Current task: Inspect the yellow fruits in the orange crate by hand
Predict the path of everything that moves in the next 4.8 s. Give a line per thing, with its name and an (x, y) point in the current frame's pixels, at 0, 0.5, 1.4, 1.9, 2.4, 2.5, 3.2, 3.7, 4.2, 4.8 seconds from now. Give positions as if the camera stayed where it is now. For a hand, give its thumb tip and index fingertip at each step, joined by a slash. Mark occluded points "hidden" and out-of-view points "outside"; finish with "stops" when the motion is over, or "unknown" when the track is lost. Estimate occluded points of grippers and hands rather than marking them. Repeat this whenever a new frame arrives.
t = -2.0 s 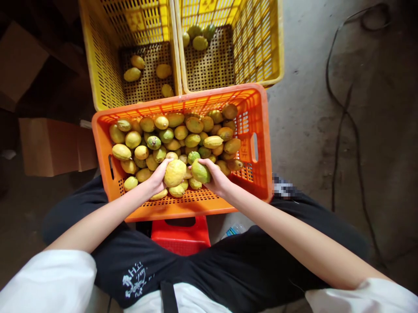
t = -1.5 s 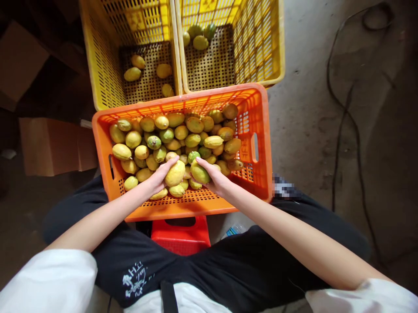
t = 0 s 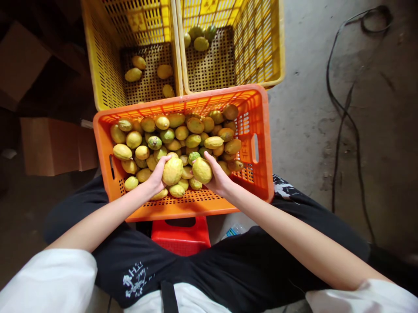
bumpy yellow fruit: (172, 171) (172, 172) (177, 175) (177, 171) (174, 164) (170, 155) (129, 91) (132, 93) (135, 95) hidden
yellow-green fruit: (202, 170) (201, 171) (214, 143) (210, 83) (192, 57) stops
small green fruit: (155, 143) (155, 143) (155, 143) (155, 143) (155, 143) (155, 143) (155, 143) (155, 143) (155, 143) (155, 160)
left hand: (171, 155)/(175, 159) (169, 156)/(180, 159) (180, 160)/(178, 165) (178, 157)/(175, 162) (170, 150)/(174, 152) (165, 145)/(172, 144) (127, 87)/(122, 90) (134, 159)/(137, 152) (151, 151)/(158, 142) (155, 168)/(156, 159)
right hand: (199, 149)/(197, 159) (198, 156)/(197, 161) (214, 129)/(211, 132) (210, 76)/(212, 75) (237, 128)/(240, 125) (250, 142)/(253, 136) (246, 149)/(256, 141) (246, 148)/(257, 139) (222, 161)/(218, 154) (216, 170)/(213, 167)

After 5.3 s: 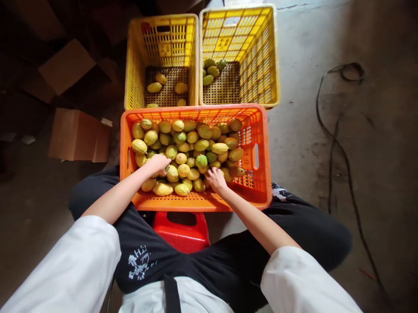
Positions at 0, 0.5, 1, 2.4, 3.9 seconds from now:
small green fruit: (167, 161) (167, 166) (169, 186) (182, 178) (183, 182)
plump yellow fruit: (213, 176) (207, 176) (200, 177) (213, 179) (210, 182)
left hand: (163, 175)/(168, 168) (171, 172)/(169, 161) (179, 170)/(169, 169) (183, 163)/(183, 165) (185, 166)/(187, 169)
right hand: (209, 179)/(204, 178) (210, 186)/(208, 172) (201, 170)/(192, 170) (215, 166)/(209, 167) (210, 169)/(208, 171)

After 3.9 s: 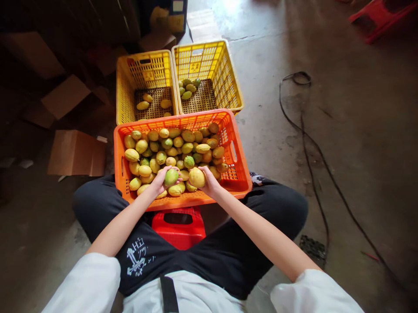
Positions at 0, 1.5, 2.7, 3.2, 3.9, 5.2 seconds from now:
left hand: (174, 166)/(176, 168) (183, 178)/(178, 174) (180, 173)/(176, 174) (178, 172)/(174, 173) (171, 165)/(174, 169) (176, 165)/(173, 165)
right hand: (196, 166)/(194, 168) (187, 170)/(189, 171) (189, 169)/(191, 172) (194, 169)/(194, 172) (190, 165)/(193, 170) (191, 165)/(195, 167)

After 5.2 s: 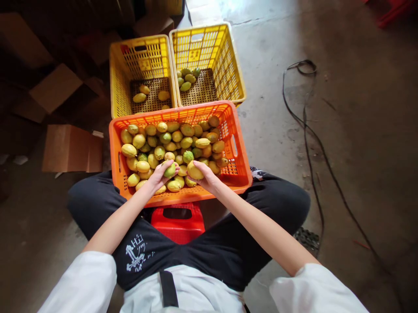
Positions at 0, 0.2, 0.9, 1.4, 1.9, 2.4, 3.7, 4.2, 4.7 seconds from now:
left hand: (174, 160)/(172, 161) (175, 161)/(172, 162) (166, 162)/(175, 165) (180, 165)/(175, 166) (177, 166)/(173, 166) (172, 161)/(176, 164) (173, 163)/(176, 162) (181, 168)/(173, 168) (177, 166)/(176, 169)
right hand: (190, 161)/(195, 163) (191, 162)/(194, 163) (200, 158)/(194, 160) (188, 164)/(192, 162) (196, 163)/(189, 164) (187, 163)/(191, 164) (196, 163)/(193, 163) (186, 167)/(190, 167) (190, 167)/(189, 168)

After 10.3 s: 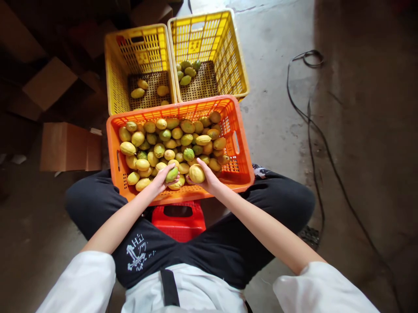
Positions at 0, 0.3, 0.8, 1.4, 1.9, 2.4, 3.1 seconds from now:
left hand: (177, 164)/(175, 167) (180, 167)/(176, 167) (171, 164)/(177, 164) (171, 162)/(175, 163) (179, 164)/(174, 167) (168, 165)/(177, 164) (179, 165)/(173, 167)

